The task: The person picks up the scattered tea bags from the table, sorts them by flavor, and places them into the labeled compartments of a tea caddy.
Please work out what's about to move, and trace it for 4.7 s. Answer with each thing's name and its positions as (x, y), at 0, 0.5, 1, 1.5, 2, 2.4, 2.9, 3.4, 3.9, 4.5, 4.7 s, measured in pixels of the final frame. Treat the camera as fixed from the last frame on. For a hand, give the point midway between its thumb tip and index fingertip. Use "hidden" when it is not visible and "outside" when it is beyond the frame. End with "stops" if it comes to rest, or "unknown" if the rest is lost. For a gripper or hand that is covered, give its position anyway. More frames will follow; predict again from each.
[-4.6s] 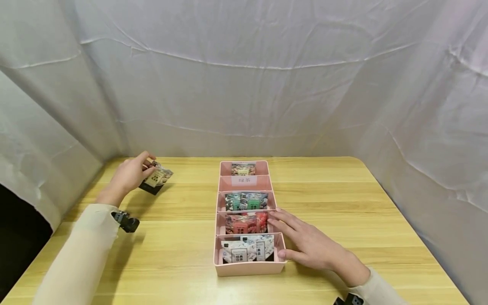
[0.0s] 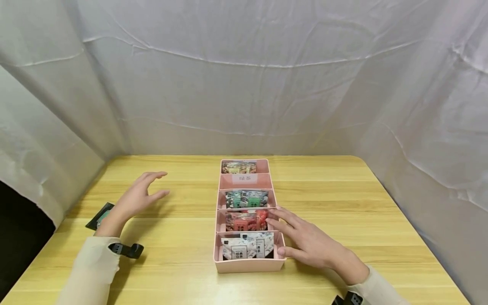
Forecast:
green and black tea bag: (105, 217) (105, 217) (105, 217) (114, 216) (124, 216) (124, 218) (123, 214) (140, 202) (165, 192) (192, 183) (201, 182)
left hand: (169, 182) (149, 194) (132, 204) (126, 213) (135, 210) (139, 211) (136, 204) (147, 186) (171, 177) (197, 170) (206, 169)

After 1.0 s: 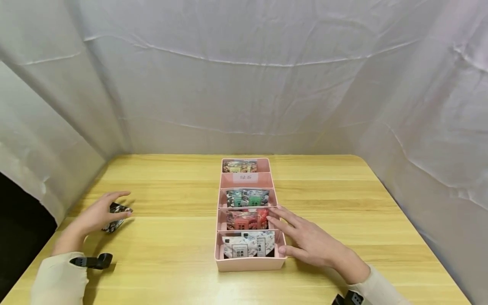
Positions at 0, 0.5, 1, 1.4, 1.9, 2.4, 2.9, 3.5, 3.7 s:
green and black tea bag: (114, 217) (116, 215) (126, 215) (126, 217) (125, 213) (142, 201) (167, 191) (193, 182) (202, 181)
left hand: (134, 203) (128, 212) (136, 209) (140, 210) (138, 203) (148, 185) (172, 176) (198, 169) (207, 168)

